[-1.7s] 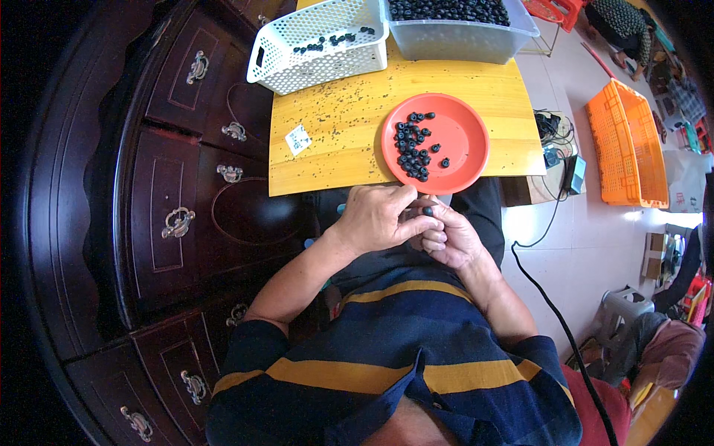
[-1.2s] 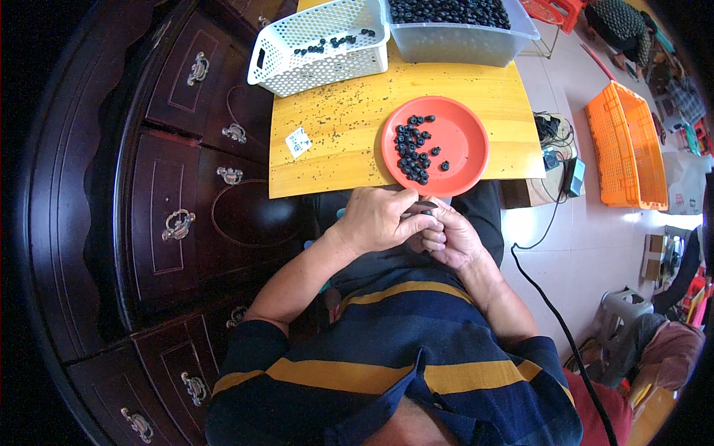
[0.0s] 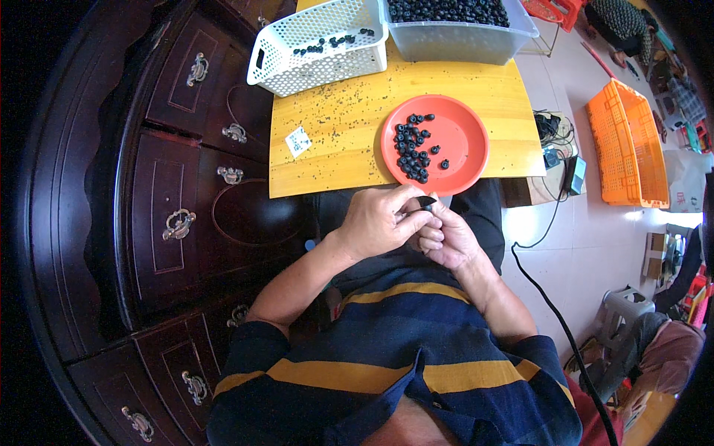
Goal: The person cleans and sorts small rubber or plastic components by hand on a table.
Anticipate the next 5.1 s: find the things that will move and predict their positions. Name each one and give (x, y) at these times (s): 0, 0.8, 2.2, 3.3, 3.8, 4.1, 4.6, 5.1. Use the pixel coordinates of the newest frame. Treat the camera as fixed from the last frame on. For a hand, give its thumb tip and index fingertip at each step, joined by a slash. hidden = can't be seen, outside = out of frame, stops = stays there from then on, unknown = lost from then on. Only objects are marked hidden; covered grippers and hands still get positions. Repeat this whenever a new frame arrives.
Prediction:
small trimming knife with teal handle: (419, 202) (407, 190) (413, 190) (420, 206) (421, 205) (422, 208) (418, 197) (342, 76)
left hand: (427, 214)/(426, 196) (421, 206)/(416, 198) (427, 209)/(427, 189) (436, 223)/(412, 207) (431, 219)/(413, 204) (433, 222)/(413, 208) (433, 213)/(422, 195) (357, 89)/(343, 81)
right hand: (437, 193)/(424, 204) (446, 194)/(432, 199) (440, 192)/(429, 194) (438, 203)/(429, 208) (436, 202)/(434, 211) (436, 203)/(433, 213) (439, 190)/(430, 203) (449, 185)/(425, 189)

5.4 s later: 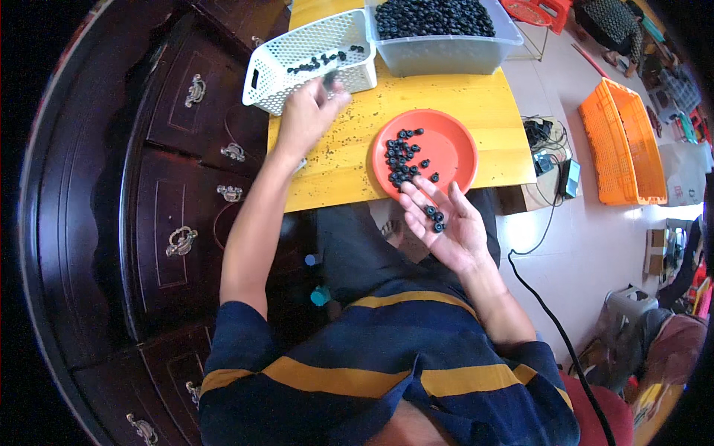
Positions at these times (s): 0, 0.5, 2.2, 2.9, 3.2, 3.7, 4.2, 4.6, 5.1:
small trimming knife with teal handle: (328, 81) (420, 219) (404, 211) (403, 210) (403, 210) (409, 209) (411, 212) (319, 60) (400, 184)
small black rubber ring: (430, 211) hidden (414, 217) (414, 215) (413, 215) (416, 216) hidden hidden hidden
small black rubber ring: (438, 216) (432, 224) hidden hidden hidden hidden hidden (425, 224) (426, 214)
small black rubber ring: (438, 227) (433, 234) hidden hidden hidden hidden hidden (430, 240) (432, 233)
left hand: (346, 98)/(335, 95) (421, 230)/(425, 210) (425, 228)/(408, 208) (418, 222)/(405, 207) (417, 223)/(403, 206) (420, 223)/(402, 213) (417, 219)/(406, 207) (330, 72)/(315, 67) (411, 201)/(410, 181)
right hand: (457, 183)/(419, 180) (446, 188)/(407, 185) (427, 208)/(427, 215) (425, 207)/(424, 211) (424, 207)/(423, 211) (428, 206)/(427, 211) (422, 206)/(418, 216) (437, 199)/(413, 201) (445, 189)/(412, 187)

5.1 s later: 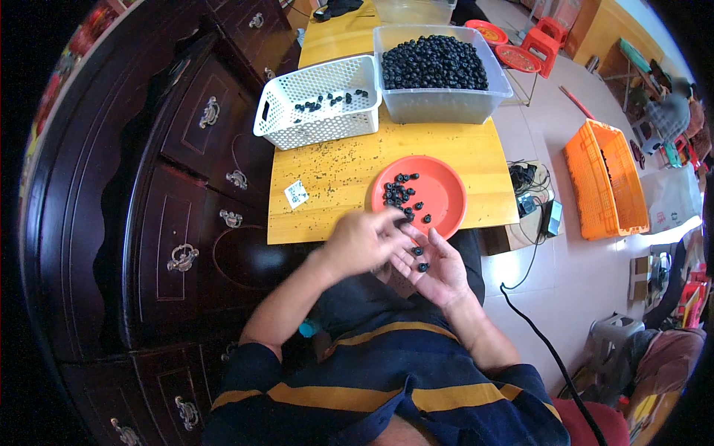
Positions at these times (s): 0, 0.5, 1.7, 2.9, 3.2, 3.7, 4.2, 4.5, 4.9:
small trimming knife with teal handle: (396, 223) (414, 255) (402, 255) (388, 251) stops
small black rubber ring: (417, 251) hidden (410, 252) hidden hidden (409, 252) stops
left hand: (405, 238)/(404, 220) (415, 262)/(413, 245) (406, 254)/(407, 243) stops
right hand: (435, 229)/(405, 226) (425, 234)/(398, 229) (420, 238)/(409, 249) (416, 242)/(411, 250) (418, 245)/(411, 253) (418, 242)/(409, 247) (413, 244)/(402, 247) (413, 242)/(402, 247) (415, 241)/(405, 251)

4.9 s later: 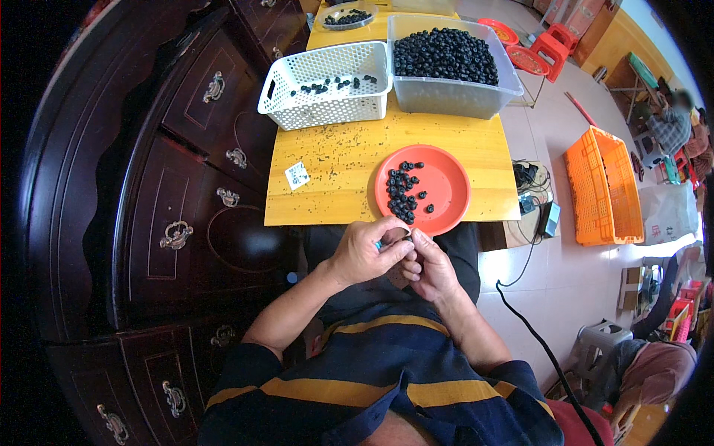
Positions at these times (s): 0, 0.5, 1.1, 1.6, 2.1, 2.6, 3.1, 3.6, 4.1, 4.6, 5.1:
small trimming knife with teal handle: (393, 235) hidden hidden (398, 229) (400, 235) (404, 233) (402, 238) (402, 241) (402, 236) (380, 186) (375, 128)
left hand: (408, 244)/(407, 236) (410, 245)/(410, 239) (412, 246)/(404, 240) (419, 244)/(399, 228) (418, 252)/(395, 235) (415, 249)/(395, 236) (413, 252)/(393, 238) (412, 253)/(393, 239) (411, 248)/(396, 233) (389, 199)/(380, 185) (385, 144)/(377, 130)
right hand: (418, 230)/(408, 240) (423, 227)/(414, 237) (423, 227)/(415, 237) (425, 225)/(414, 232) (417, 233)/(408, 235) (417, 230)/(410, 231) (414, 232)/(409, 234) (410, 234)/(407, 237) (412, 229)/(403, 233) (415, 226)/(398, 231) (427, 219)/(403, 219)

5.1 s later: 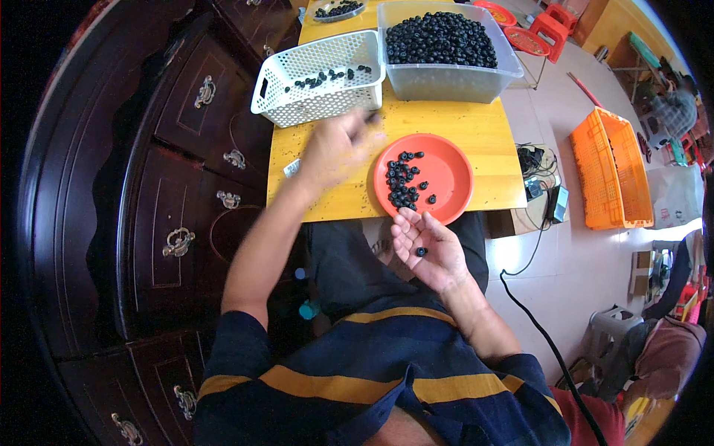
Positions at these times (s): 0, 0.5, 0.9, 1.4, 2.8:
small trimming knife with teal handle: (368, 120) (420, 255) (400, 234) (384, 235) (383, 222)
small black rubber ring: (421, 252) (413, 248) (406, 245) (397, 241) (407, 241)
left hand: (379, 137)/(370, 123) (420, 264)/(420, 246) (408, 244)/(406, 227) (399, 250)/(401, 231) (404, 242)/(404, 236)
right hand: (428, 212)/(404, 212) (432, 213)/(401, 212) (421, 222)/(398, 218) (409, 235)/(396, 239) (419, 231)/(406, 241)

